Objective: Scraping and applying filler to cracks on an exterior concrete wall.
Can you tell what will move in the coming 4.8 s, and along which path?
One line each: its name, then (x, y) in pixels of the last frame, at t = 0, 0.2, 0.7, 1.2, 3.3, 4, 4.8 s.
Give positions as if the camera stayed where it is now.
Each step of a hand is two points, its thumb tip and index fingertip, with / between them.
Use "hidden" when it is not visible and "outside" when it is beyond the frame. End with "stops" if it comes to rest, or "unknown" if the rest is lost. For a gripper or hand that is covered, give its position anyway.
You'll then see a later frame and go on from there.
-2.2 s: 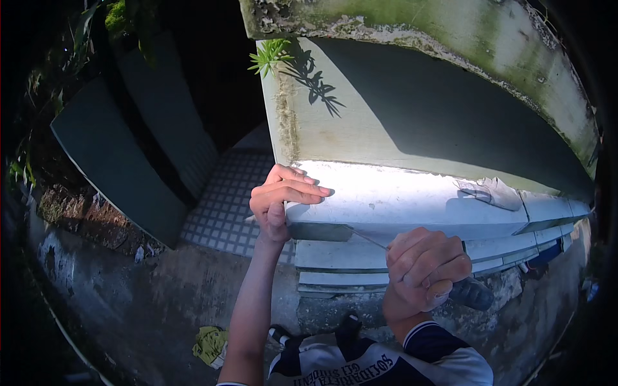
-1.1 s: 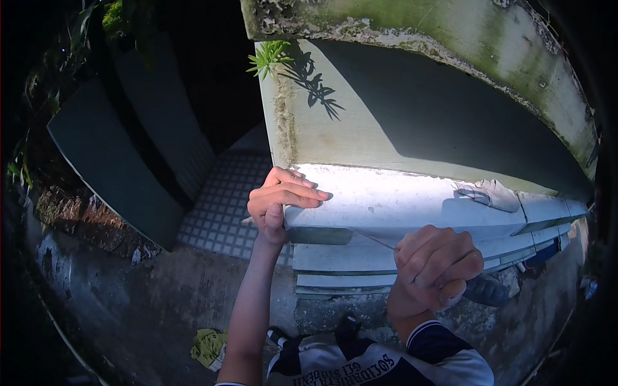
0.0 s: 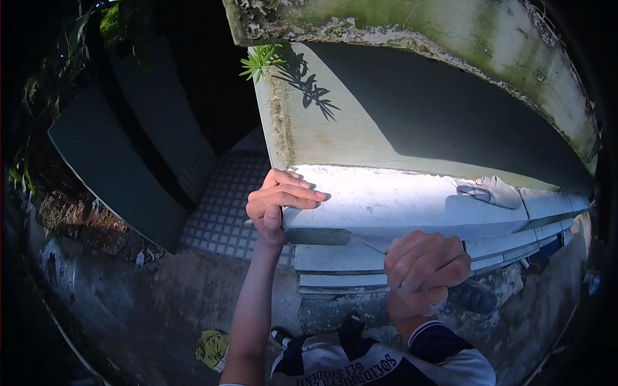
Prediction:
putty knife with dark handle: (420, 268) (426, 263) (426, 266) (413, 284) (427, 261) (412, 258) (420, 270)
right hand: (435, 308)/(427, 288) (451, 298)/(437, 285) (455, 303)/(438, 285) (424, 319)/(413, 301) (493, 319)/(460, 273) (472, 306)/(445, 271) (486, 339)/(463, 293)

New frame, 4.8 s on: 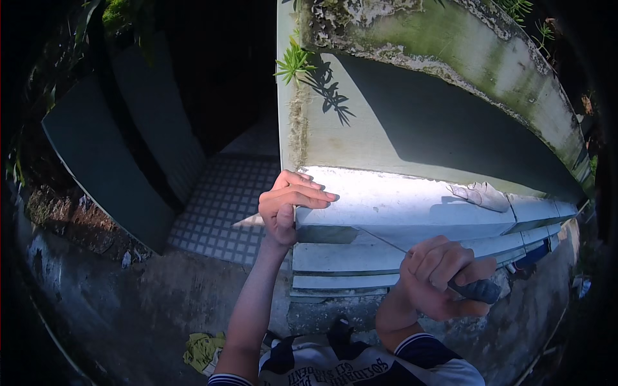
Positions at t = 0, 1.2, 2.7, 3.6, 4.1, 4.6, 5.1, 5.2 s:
putty knife with dark handle: (425, 262) (425, 258) (414, 253) (421, 263) (417, 266) (414, 267) (415, 270) (402, 264)
left hand: (290, 206)/(321, 206) (284, 203)/(318, 207) (281, 205)/(317, 207) stops
right hand: (488, 320)/(465, 280) (492, 310)/(462, 275) (470, 294)/(432, 265) (479, 310)/(458, 277) (474, 311)/(452, 281) (470, 312)/(453, 281) (468, 310)/(451, 282) (455, 301)/(435, 272)

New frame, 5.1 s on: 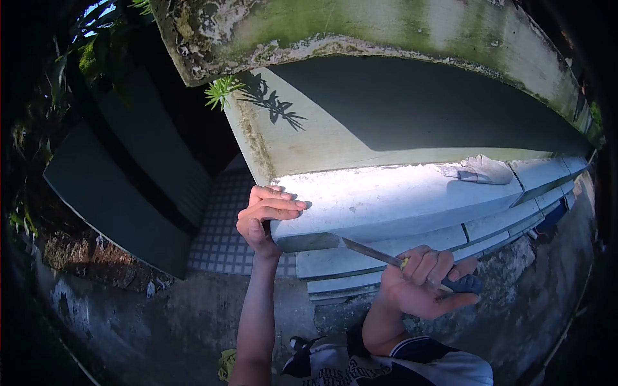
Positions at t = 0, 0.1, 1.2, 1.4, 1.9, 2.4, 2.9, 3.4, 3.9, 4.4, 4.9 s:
putty knife with dark handle: (409, 266) (393, 262) (414, 265) (408, 260) (415, 260) (409, 261) (406, 265) (410, 267) (400, 262) (408, 265) (422, 269)
right hand: (474, 303)/(450, 275) (458, 295)/(430, 267) (484, 310)/(459, 277) (481, 303)/(454, 269) (483, 304)/(457, 272) (483, 307)/(455, 273) (472, 309)/(447, 277) (471, 315)/(449, 280) (464, 308)/(437, 275) (472, 315)/(449, 280) (471, 299)/(449, 276)

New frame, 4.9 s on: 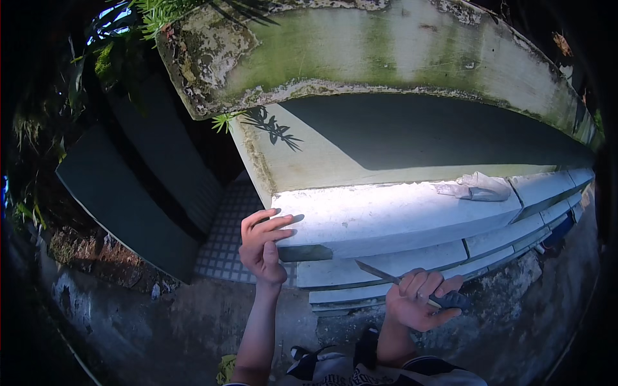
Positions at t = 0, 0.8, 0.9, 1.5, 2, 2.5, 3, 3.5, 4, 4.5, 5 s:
putty knife with dark handle: (409, 285) (461, 314) (453, 330) (333, 359) (322, 332) (293, 355) (283, 370) (280, 378) (291, 366) (298, 352) (290, 359)
white plastic piping bag of filler: (478, 188) (478, 188) (478, 188) (478, 188) (478, 188) (467, 193) (369, 273) (350, 292) (374, 285) (335, 258) (324, 259)
left hand: (264, 251)/(283, 234) (352, 268)/(330, 247) (351, 270)/(327, 245) (329, 346)/(343, 353) (325, 343)/(332, 347) (300, 370)/(307, 369) outside outside (294, 380)/(300, 383) (303, 368)/(307, 370) (294, 373)/(304, 376)
right hand: (457, 316)/(436, 293) (492, 326)/(479, 316) (473, 345)/(460, 331) (325, 360)/(332, 348) (450, 274)/(461, 245) (467, 200)/(472, 184) (364, 276)/(362, 248) (346, 294)/(348, 275) (367, 286)/(371, 267) (332, 263)/(335, 244) (324, 265)/(332, 246)

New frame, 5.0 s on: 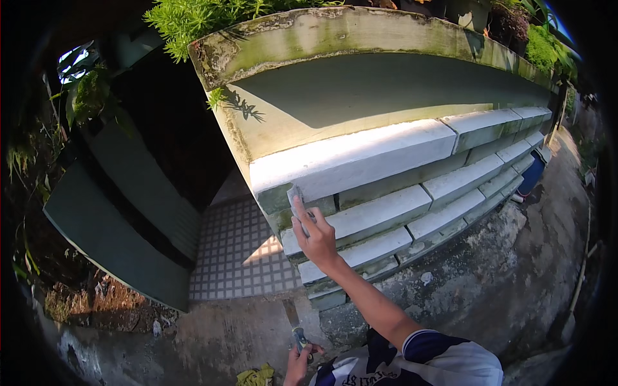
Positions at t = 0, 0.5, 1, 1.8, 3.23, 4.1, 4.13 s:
white plastic piping bag of filler: (300, 209) (337, 230) (327, 254) (325, 242) (331, 253) (343, 249) (345, 250)
right hand: (302, 218)/(304, 196) (328, 230)/(329, 210) (313, 241)/(312, 247) (312, 225)/(309, 241) (320, 233)/(318, 247) (336, 221)/(331, 235) (338, 228)/(334, 242)

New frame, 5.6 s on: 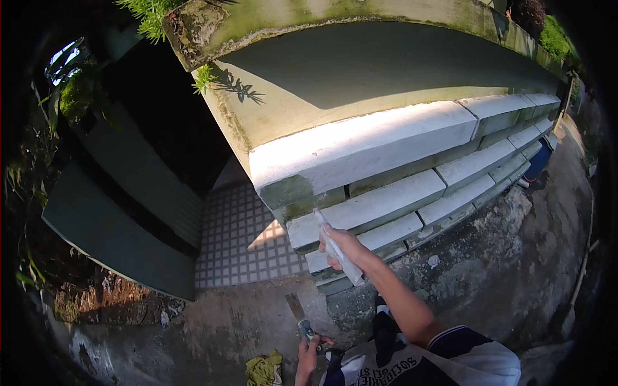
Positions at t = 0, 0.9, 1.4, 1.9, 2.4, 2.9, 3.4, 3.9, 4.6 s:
putty knife with dark handle: (303, 325) (295, 327) (297, 331) (288, 334) (299, 329) (301, 330) (302, 326) (306, 325) (310, 325)
white plastic piping bag of filler: (339, 249) (330, 227) (330, 238) (338, 257) (357, 237) (360, 246) (362, 264) (372, 241) (423, 205)
left hand: (314, 335)/(323, 340) (307, 337)/(315, 341) (309, 341)/(321, 345) (300, 344)/(312, 343) (309, 340)/(321, 340) (312, 340)/(323, 342) (313, 336)/(324, 338) (318, 337)/(326, 339) (321, 335)/(328, 342)
right hand: (324, 225)/(323, 244) (312, 202)/(311, 224) (315, 219)/(312, 238) (323, 245)/(328, 257) (342, 218)/(342, 237) (346, 230)/(346, 249) (345, 245)/(348, 259) (361, 214)/(360, 233) (412, 196)/(406, 201)

